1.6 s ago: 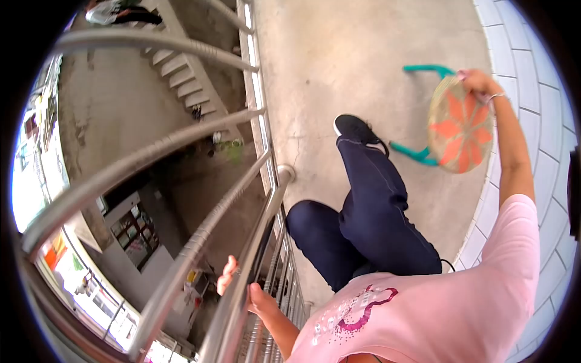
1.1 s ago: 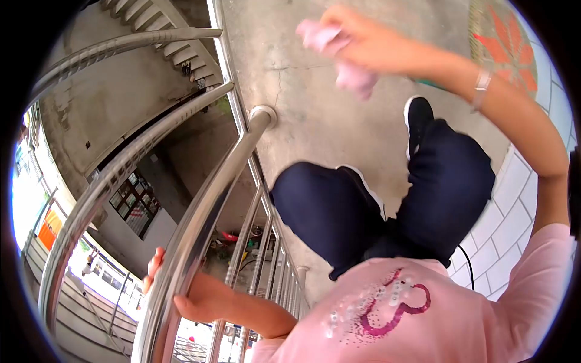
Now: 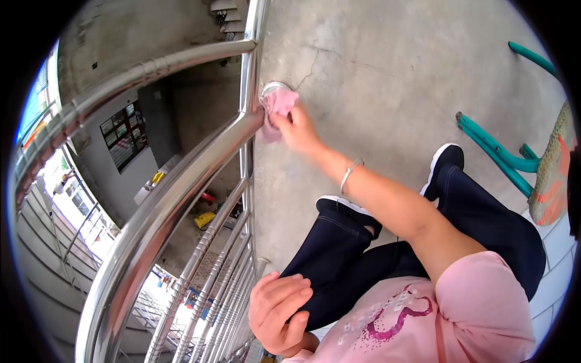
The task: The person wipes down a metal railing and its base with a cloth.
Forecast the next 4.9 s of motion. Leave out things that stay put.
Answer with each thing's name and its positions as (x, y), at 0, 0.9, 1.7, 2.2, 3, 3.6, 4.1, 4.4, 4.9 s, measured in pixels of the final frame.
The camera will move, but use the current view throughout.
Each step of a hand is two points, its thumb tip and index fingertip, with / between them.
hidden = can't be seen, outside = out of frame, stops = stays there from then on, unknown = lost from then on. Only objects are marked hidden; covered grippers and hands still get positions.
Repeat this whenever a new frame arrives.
pink cloth: (277, 111) (284, 108) (280, 92) (283, 106) (298, 119) (290, 104) (273, 120) (276, 120) (292, 77)
left hand: (304, 314)/(297, 288) (294, 295)/(280, 272) (305, 300)/(294, 271) (302, 301)/(291, 274) (313, 303)/(299, 278) (312, 304)/(299, 278) (316, 305)/(303, 278) (315, 305)/(301, 279) (313, 305)/(298, 281)
right hand: (273, 114)/(273, 105) (280, 87)/(276, 88) (283, 91)/(279, 86) (276, 106)/(272, 93) (297, 117)/(299, 111) (297, 111)/(296, 101) (284, 122)/(283, 120) (291, 117)/(286, 111) (290, 66)/(289, 60)

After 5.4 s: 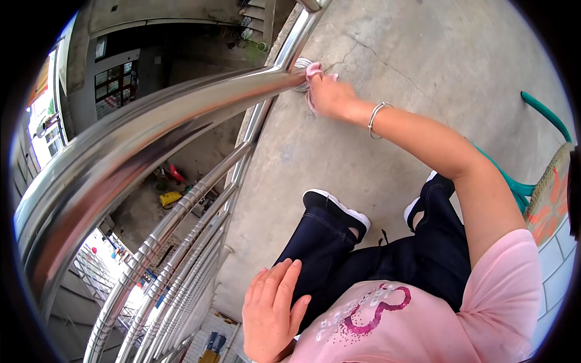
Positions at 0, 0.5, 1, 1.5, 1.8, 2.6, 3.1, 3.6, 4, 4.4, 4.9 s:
pink cloth: (313, 82) (287, 96) (302, 96) (325, 79) (321, 78) (309, 96) (313, 86) (317, 74) (321, 70) (322, 75) (313, 74)
left hand: (307, 294)/(296, 262) (309, 290)/(299, 258) (313, 294)/(303, 261) (316, 294)/(306, 261) (318, 290)/(309, 254) (322, 289)/(315, 253) (323, 289)/(315, 251) (333, 287)/(326, 245) stops
right hand: (314, 91)/(318, 83) (296, 98)/(293, 91) (322, 100)/(316, 96) (328, 69)/(322, 66) (308, 68)/(311, 73) (320, 106)/(315, 97) (285, 100)/(288, 99) (318, 66)/(318, 70) (295, 59)/(297, 63) (313, 63)/(304, 65) (319, 88)/(317, 78)

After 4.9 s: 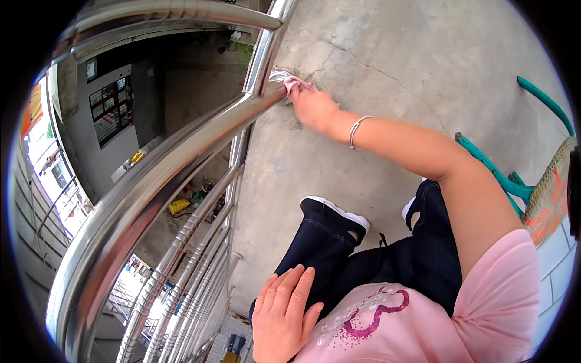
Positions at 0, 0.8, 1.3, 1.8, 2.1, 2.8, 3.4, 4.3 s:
pink cloth: (293, 85) (274, 111) (326, 91) (319, 74) (302, 94) (267, 132) (282, 110) (274, 117)
right hand: (301, 99)/(298, 89) (288, 109)/(284, 103) (319, 71)/(312, 73) (316, 55)/(303, 53) (297, 79)/(289, 77) (259, 136)/(256, 97) (279, 110)/(272, 84) (266, 116)/(257, 107)

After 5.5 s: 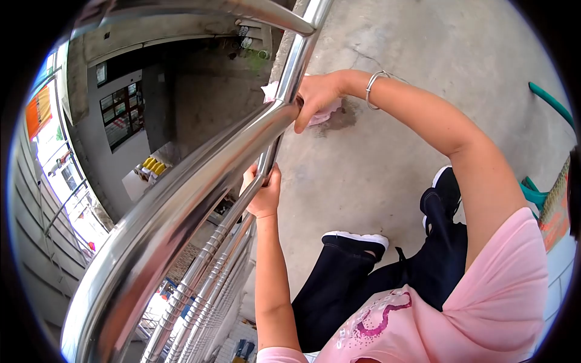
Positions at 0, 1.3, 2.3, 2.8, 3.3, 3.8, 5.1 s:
pink cloth: (320, 112) (323, 151) (312, 133) (326, 113) (307, 97) (281, 78) (315, 107)
right hand: (305, 126)/(281, 112) (323, 119)/(310, 131) (304, 119)/(301, 119) (316, 89)/(306, 96) (275, 75)/(276, 78) (268, 61)/(265, 74) (279, 85)/(286, 98)

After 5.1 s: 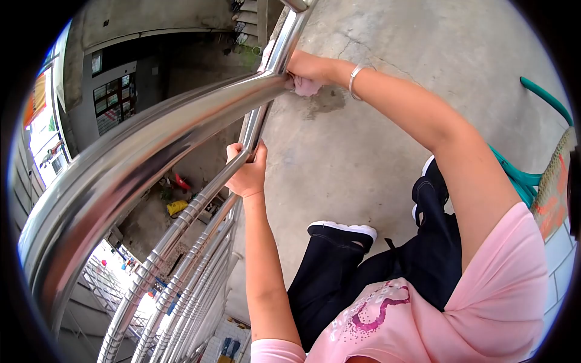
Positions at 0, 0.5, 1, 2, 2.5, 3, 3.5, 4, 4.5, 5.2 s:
pink cloth: (304, 84) (294, 88) (301, 88) (292, 90) (293, 80) (298, 92) (316, 92) (330, 76) (302, 77) (313, 116)
right hand: (270, 62)/(276, 75) (285, 108)/(276, 85) (290, 90)/(296, 78) (287, 98)/(266, 82) (292, 87)/(275, 72) (290, 85)/(282, 73) (307, 76)/(296, 68) (331, 44)/(318, 49) (288, 60)/(283, 67) (300, 98)/(296, 103)

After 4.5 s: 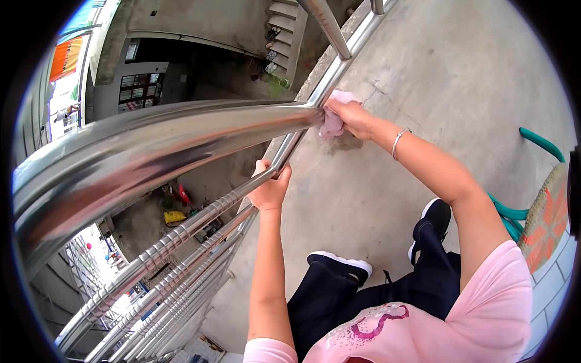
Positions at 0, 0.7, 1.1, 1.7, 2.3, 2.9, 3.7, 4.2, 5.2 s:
pink cloth: (334, 114) (338, 149) (319, 138) (340, 116) (338, 107) (343, 122) (320, 128) (107, 288) (146, 251)
left hand: (286, 161)/(272, 165) (286, 161)/(271, 166) (287, 161)/(272, 166) (286, 161)/(271, 166) (286, 161)/(271, 166) (286, 160)/(271, 164) (287, 163)/(270, 164) (287, 171)/(275, 171) (281, 198)/(257, 180)
right hand: (326, 97)/(319, 102) (331, 132)/(326, 135) (321, 123)/(310, 126) (334, 97)/(331, 95) (338, 102)/(339, 103) (346, 96)/(331, 101) (308, 133)/(310, 125) (86, 276)/(91, 265) (156, 235)/(124, 245)

